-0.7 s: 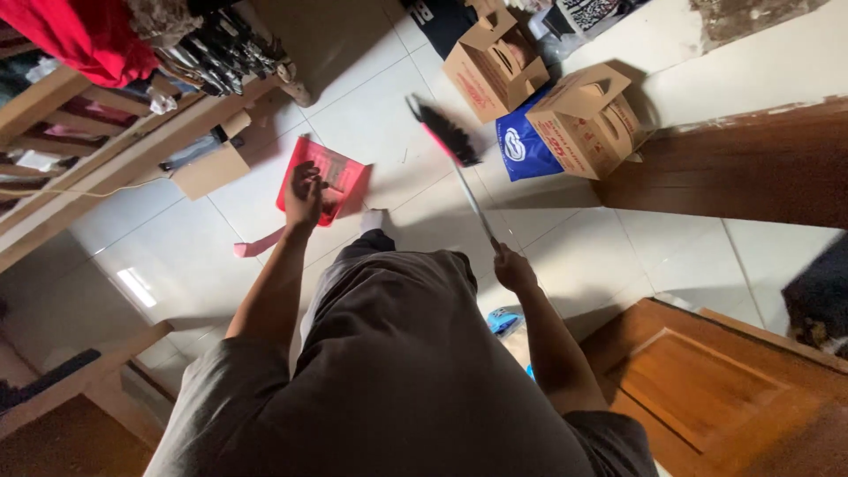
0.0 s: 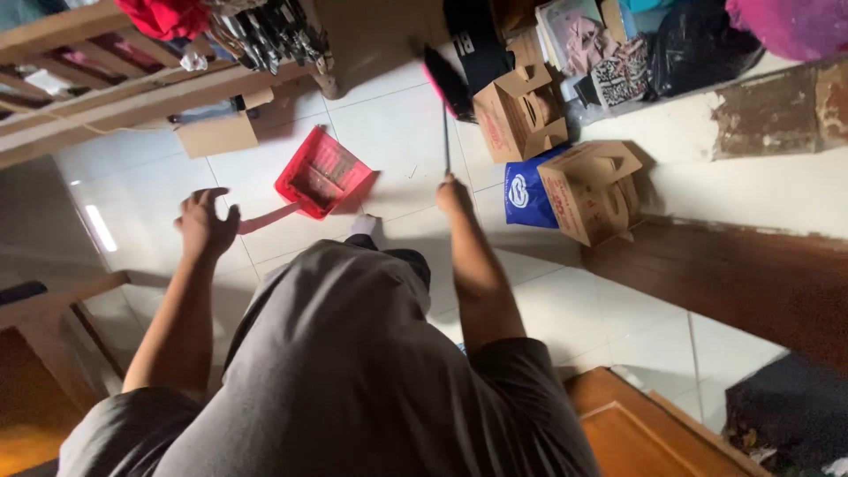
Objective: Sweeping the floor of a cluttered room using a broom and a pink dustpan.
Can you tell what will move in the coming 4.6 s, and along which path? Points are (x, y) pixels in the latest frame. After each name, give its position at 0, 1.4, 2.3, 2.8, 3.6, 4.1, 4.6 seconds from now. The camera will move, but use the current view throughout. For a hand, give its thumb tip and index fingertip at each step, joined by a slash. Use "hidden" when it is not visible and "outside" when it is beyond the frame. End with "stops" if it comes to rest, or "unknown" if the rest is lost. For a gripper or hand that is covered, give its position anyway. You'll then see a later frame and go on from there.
pink broom with black bristles: (445, 122) (393, 203) (475, 220) (386, 249) (276, 227) (394, 262) (444, 197)
pink long-handled dustpan: (322, 176) (307, 236) (320, 304) (253, 327) (196, 332) (275, 285) (359, 245)
left hand: (238, 211)/(227, 190) (257, 266)/(245, 261) (254, 372)/(240, 372) (190, 375)/(183, 376) (86, 407)/(75, 401) (195, 325)/(185, 315) (278, 285)/(268, 273)
right hand: (446, 182)/(448, 171) (443, 258)/(439, 244) (468, 288)/(474, 277) (430, 353)/(431, 336) (331, 279)/(333, 267) (418, 372)/(424, 361) (441, 279)/(445, 270)

